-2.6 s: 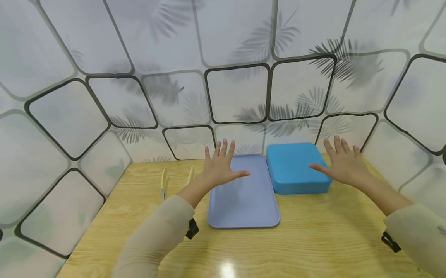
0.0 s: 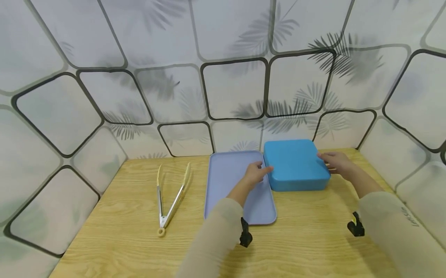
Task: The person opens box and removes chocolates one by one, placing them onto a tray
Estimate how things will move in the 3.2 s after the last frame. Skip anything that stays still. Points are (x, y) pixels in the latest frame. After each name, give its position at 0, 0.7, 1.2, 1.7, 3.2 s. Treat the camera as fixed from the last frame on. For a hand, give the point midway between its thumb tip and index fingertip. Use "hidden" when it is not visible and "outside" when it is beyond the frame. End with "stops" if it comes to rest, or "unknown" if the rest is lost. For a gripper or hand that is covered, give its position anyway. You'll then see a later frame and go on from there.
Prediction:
blue box lid: (295, 160) (294, 159) (295, 159) (296, 155) (306, 182)
left hand: (267, 165) (270, 167) (271, 168) (271, 166) (272, 184)

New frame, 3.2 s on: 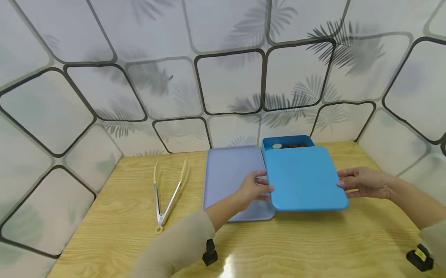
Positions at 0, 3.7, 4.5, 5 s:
blue box lid: (305, 178) (313, 216) stops
left hand: (271, 180) (268, 217) (239, 198) (211, 186)

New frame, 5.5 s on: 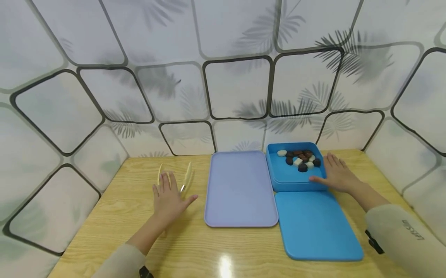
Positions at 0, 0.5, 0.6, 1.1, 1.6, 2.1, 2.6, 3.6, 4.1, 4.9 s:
yellow-tipped metal tongs: (180, 188) (180, 188) (180, 188) (173, 189) (173, 187) (173, 186) (179, 182) (209, 167) (222, 164) (258, 156)
left hand: (184, 183) (169, 190) (169, 192) (165, 191) (168, 189) (171, 188) (174, 185) (206, 171) (219, 167) (250, 163)

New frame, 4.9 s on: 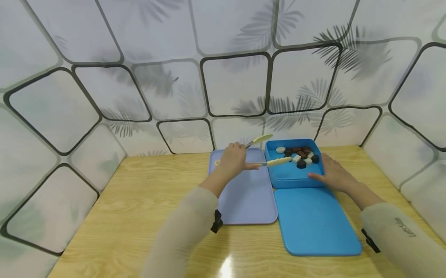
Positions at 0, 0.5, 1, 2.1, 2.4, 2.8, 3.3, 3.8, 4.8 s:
yellow-tipped metal tongs: (256, 154) (275, 157) (285, 161) (287, 166) (284, 163) (278, 158) (261, 156) (246, 150) (204, 160)
dark chocolate piece: (301, 164) (301, 164) (301, 164) (302, 165) (300, 162) (299, 155) (285, 149) (271, 142) (228, 150)
left hand: (249, 160) (268, 164) (280, 168) (280, 172) (278, 169) (271, 162) (256, 160) (242, 154) (203, 166)

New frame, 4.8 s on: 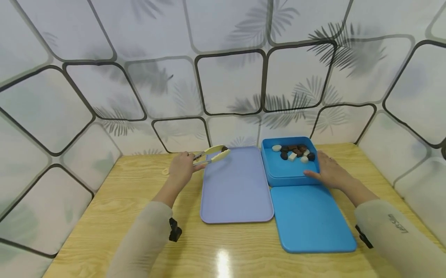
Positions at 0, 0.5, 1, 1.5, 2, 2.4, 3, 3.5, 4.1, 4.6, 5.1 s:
yellow-tipped metal tongs: (200, 159) (195, 163) (194, 164) (198, 162) (203, 159) (216, 154) (248, 149) (269, 155) (281, 160) (283, 163) (281, 160)
dark chocolate piece: (224, 149) (217, 155) (216, 156) stops
left hand: (199, 165) (192, 168) (191, 170) (194, 168) (201, 164) (214, 159) (244, 154) (263, 159) (279, 165) (280, 167) (276, 165)

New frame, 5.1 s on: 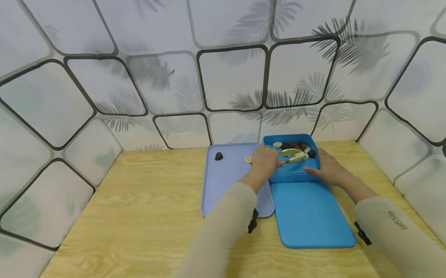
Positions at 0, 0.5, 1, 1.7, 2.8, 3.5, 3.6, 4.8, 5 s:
yellow-tipped metal tongs: (282, 157) (275, 151) (254, 143) (225, 152) (207, 166) (209, 165) (210, 164) (241, 156) (244, 155)
white chocolate piece: (299, 154) (299, 147) (282, 137) (252, 143) (231, 161) (231, 162) (231, 162) (231, 162) hidden
left hand: (277, 162) (270, 156) (248, 149) (222, 156) (203, 172) (205, 170) (207, 169) (236, 162) (240, 161)

